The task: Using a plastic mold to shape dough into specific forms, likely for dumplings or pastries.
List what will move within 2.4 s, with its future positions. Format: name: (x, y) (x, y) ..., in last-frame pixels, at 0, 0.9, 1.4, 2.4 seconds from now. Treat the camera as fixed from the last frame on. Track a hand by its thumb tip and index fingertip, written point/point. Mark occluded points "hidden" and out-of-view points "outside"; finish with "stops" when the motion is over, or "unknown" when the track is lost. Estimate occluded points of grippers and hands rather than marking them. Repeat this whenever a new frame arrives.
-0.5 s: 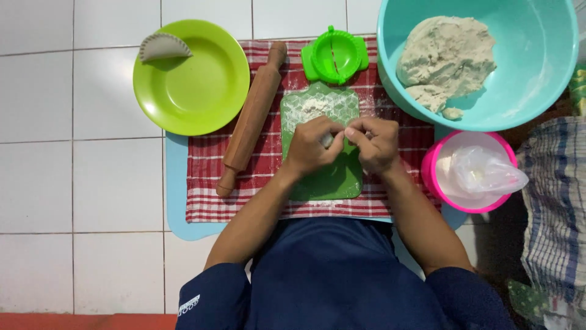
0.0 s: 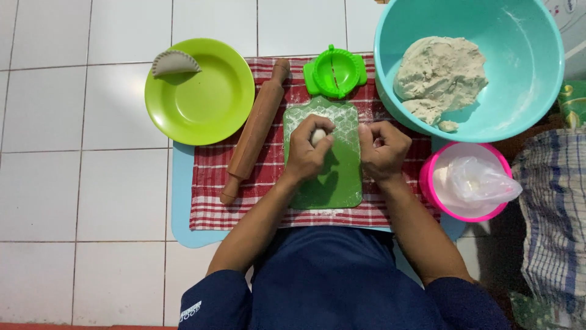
small white dough ball: (319, 138) (332, 141) (332, 131) (340, 137)
left hand: (331, 135)/(332, 128) (333, 123)/(346, 122) (340, 129)/(341, 116) (337, 129)/(340, 122)
right hand: (362, 123)/(364, 135) (329, 151)/(333, 129) (336, 138)/(337, 124) (333, 137)/(342, 123)

